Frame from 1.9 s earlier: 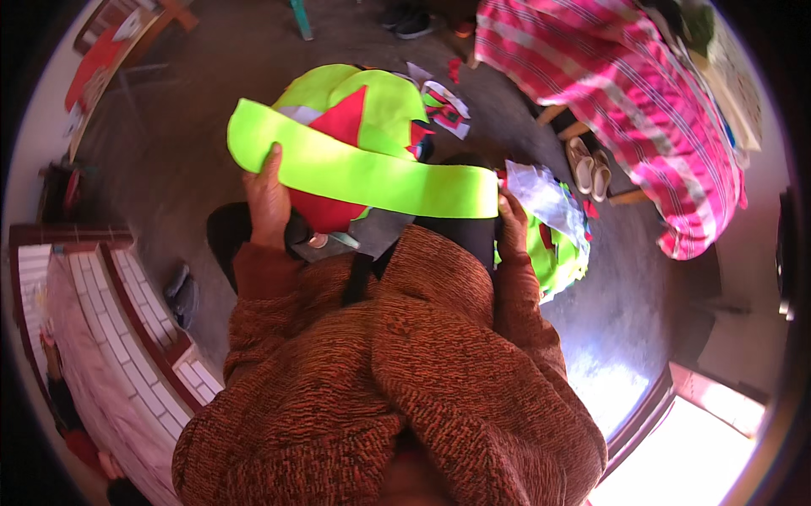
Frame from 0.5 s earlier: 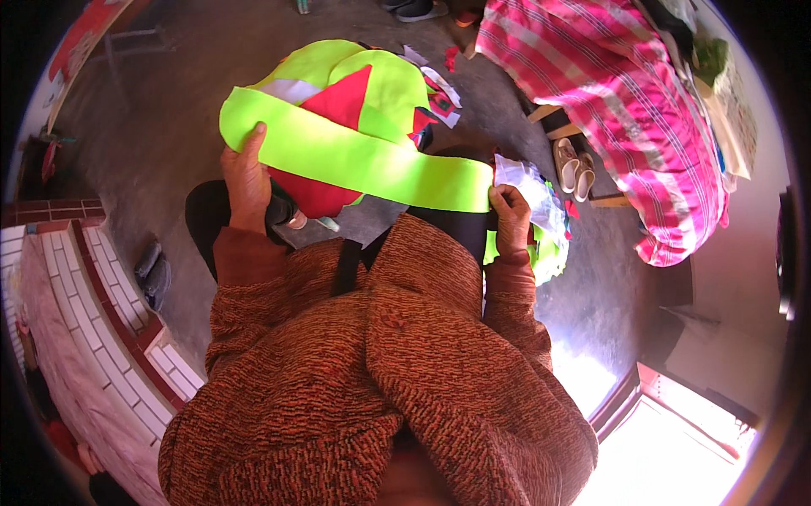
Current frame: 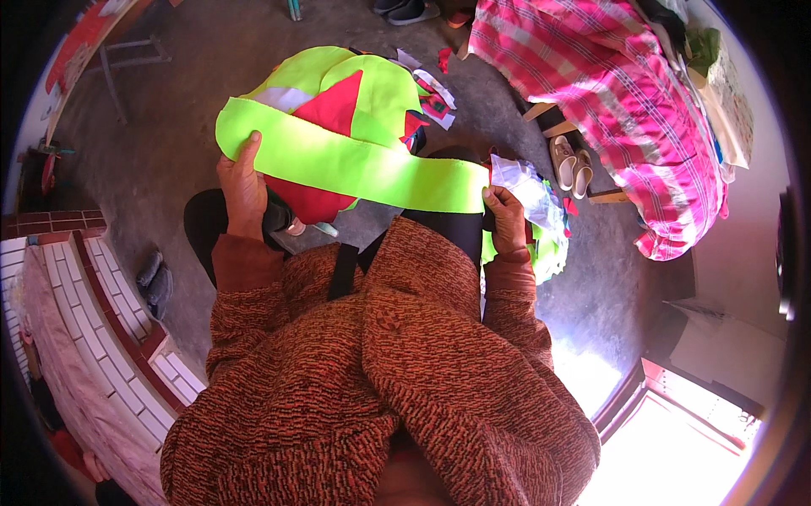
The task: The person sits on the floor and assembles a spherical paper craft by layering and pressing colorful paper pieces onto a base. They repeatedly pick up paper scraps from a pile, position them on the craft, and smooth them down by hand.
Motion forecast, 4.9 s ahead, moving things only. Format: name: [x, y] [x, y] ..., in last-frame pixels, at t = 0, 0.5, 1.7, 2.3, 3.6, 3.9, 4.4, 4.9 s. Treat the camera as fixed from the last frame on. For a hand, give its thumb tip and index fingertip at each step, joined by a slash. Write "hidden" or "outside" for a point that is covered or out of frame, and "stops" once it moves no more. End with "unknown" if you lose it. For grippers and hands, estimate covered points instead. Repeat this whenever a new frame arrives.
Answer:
long neon green fabric strip: [351, 164] [355, 159] [328, 93] stops
small black fabric piece: [488, 219] [516, 208] [440, 56] [346, 59] [319, 61] stops
left hand: [254, 134]/[252, 122] [253, 130]/[255, 121] [223, 113]/[192, 104] [340, 73]/[327, 41] [302, 72]/[297, 52] [299, 78]/[292, 53] [304, 89]/[300, 84] [293, 96]/[292, 83]
right hand: [486, 190]/[484, 193] [519, 183]/[517, 183] [439, 25]/[440, 28] [369, 32]/[333, 37] [352, 65]/[350, 37] [344, 61]/[342, 38] [321, 93]/[324, 64] [373, 82]/[378, 48]

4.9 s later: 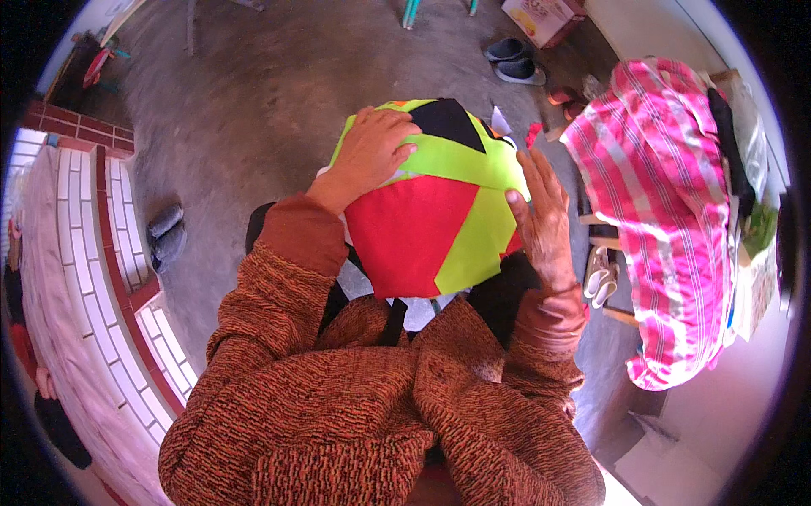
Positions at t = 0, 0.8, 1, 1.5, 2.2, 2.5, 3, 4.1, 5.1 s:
jagged white fabric piece: hidden [558, 299] [558, 299] [558, 299] [558, 299] [558, 299] [557, 296] [549, 291] [535, 300]
triangular neon green fabric piece: hidden [529, 338] [529, 338] [529, 338] [525, 325] [534, 321] [527, 308] [573, 370] [546, 385]
left hand: [411, 148]/[414, 133] [435, 221]/[451, 183] [434, 223]/[449, 184] [431, 220]/[444, 182] [422, 220]/[434, 181] [428, 221]/[435, 179] [431, 226]/[437, 183] [432, 214]/[445, 181] [520, 279]/[492, 266]
right hand: [508, 193]/[525, 156] [522, 318]/[537, 293] [530, 310]/[527, 297] [510, 347]/[508, 347] [515, 328]/[519, 333] [529, 316]/[536, 319] [524, 294]/[526, 294] [538, 299]/[533, 290] [486, 294]/[495, 291]

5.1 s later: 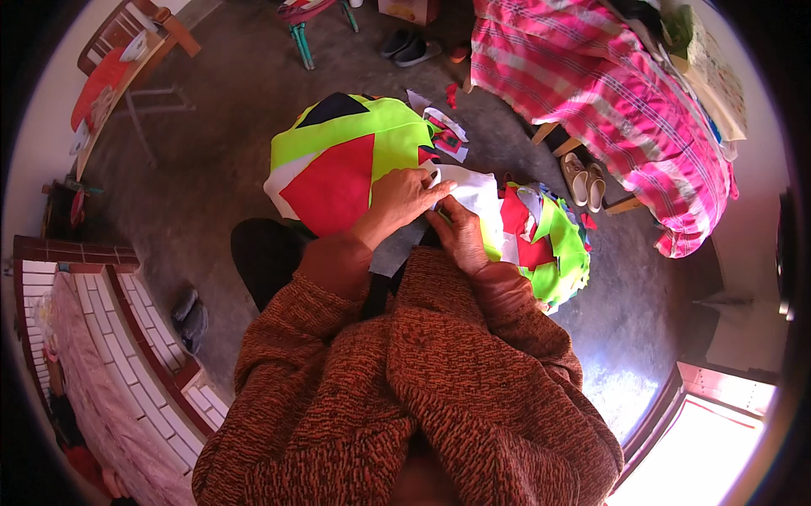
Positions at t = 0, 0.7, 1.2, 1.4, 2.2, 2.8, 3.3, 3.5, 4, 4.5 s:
jagged white fabric piece: [466, 192] [369, 160] [355, 181] [357, 181] [345, 174] [321, 118] [341, 158] [348, 156] [344, 158] [320, 181]
triangular neon green fabric piece: [489, 238] [475, 213] [472, 212] [475, 213] [481, 216] [432, 171] [451, 197] [463, 188] [463, 196] [448, 214]
left hand: [447, 186]/[423, 191] [297, 159]/[302, 147] [287, 189]/[279, 179] [297, 190]/[284, 173] [293, 185]/[278, 161] [259, 164]/[256, 152] [284, 198]/[281, 190] [285, 197]/[278, 188] [328, 210]/[321, 193] [358, 222]/[344, 196]
right hand: [430, 216]/[436, 209] [432, 217]/[439, 190] [433, 217]/[435, 188] [436, 211]/[431, 175] [475, 159]/[480, 152] [445, 128]/[437, 121] [468, 166]/[470, 151] [491, 160]/[495, 149] [494, 172]/[498, 162] [469, 184]/[470, 159]

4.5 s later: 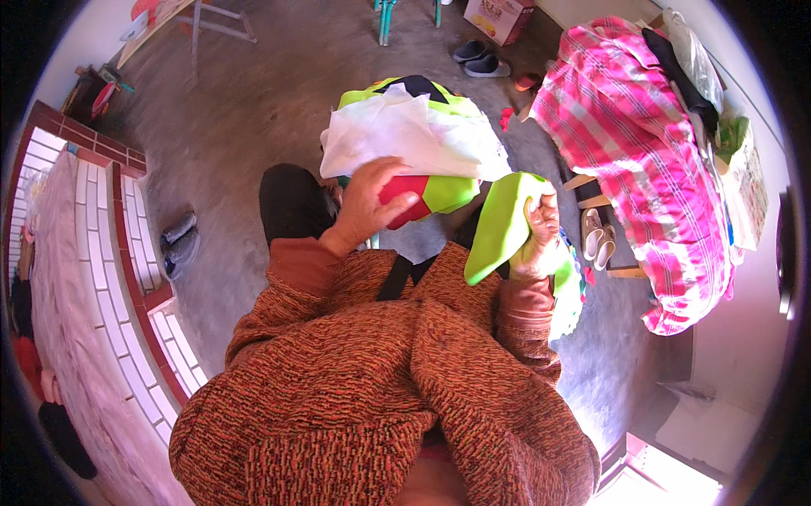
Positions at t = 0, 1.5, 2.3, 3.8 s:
triangular neon green fabric piece: [503, 221] [408, 79] [390, 113] [394, 111]
left hand: [413, 200]/[407, 171] [372, 83]/[367, 71] [384, 122]/[381, 104] [386, 123]/[377, 102]
right hand: [531, 202]/[537, 181] [496, 81]/[502, 71] [422, 118]/[438, 97] [414, 119]/[433, 90]

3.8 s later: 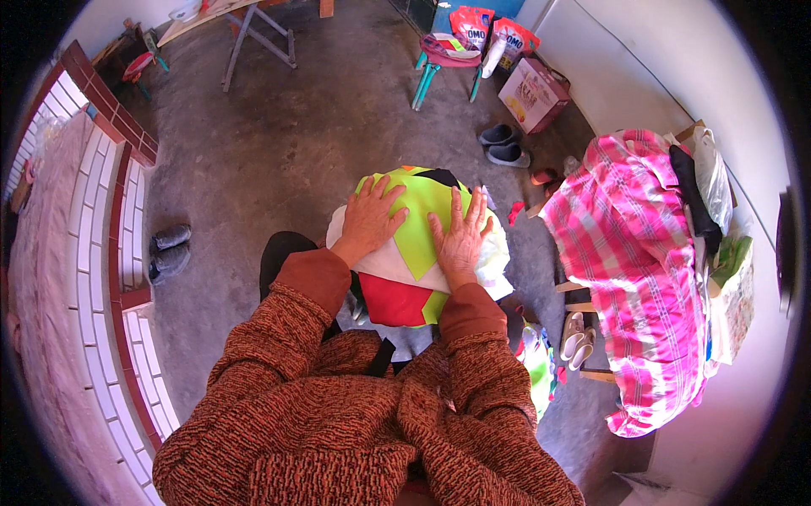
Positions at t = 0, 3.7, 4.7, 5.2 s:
right hand: [432, 216]/[458, 190] [424, 218]/[440, 197] [451, 248]/[461, 223] [489, 344]/[513, 324]

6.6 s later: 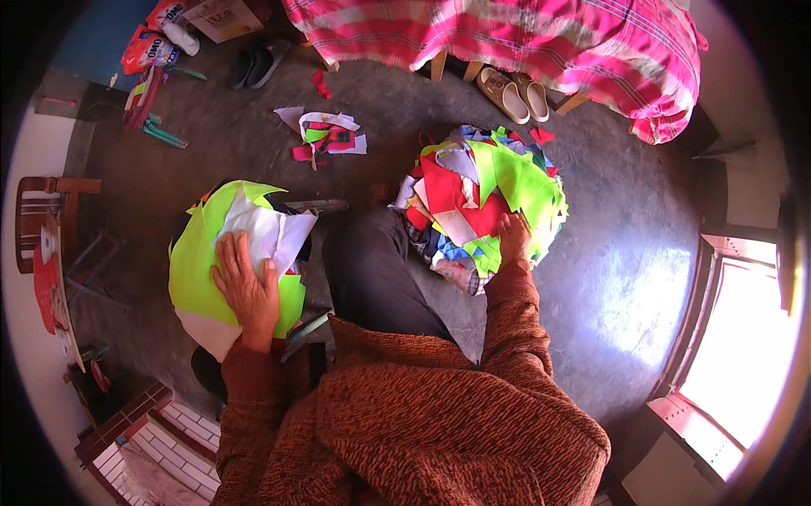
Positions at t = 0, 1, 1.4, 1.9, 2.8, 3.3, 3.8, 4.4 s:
right hand: [507, 217]/[513, 208] [514, 204]/[522, 198] [529, 212]/[543, 217] [518, 196]/[530, 206] [531, 213]/[542, 209] [537, 235]/[540, 234] [532, 207]/[534, 211] [546, 189]/[550, 187]

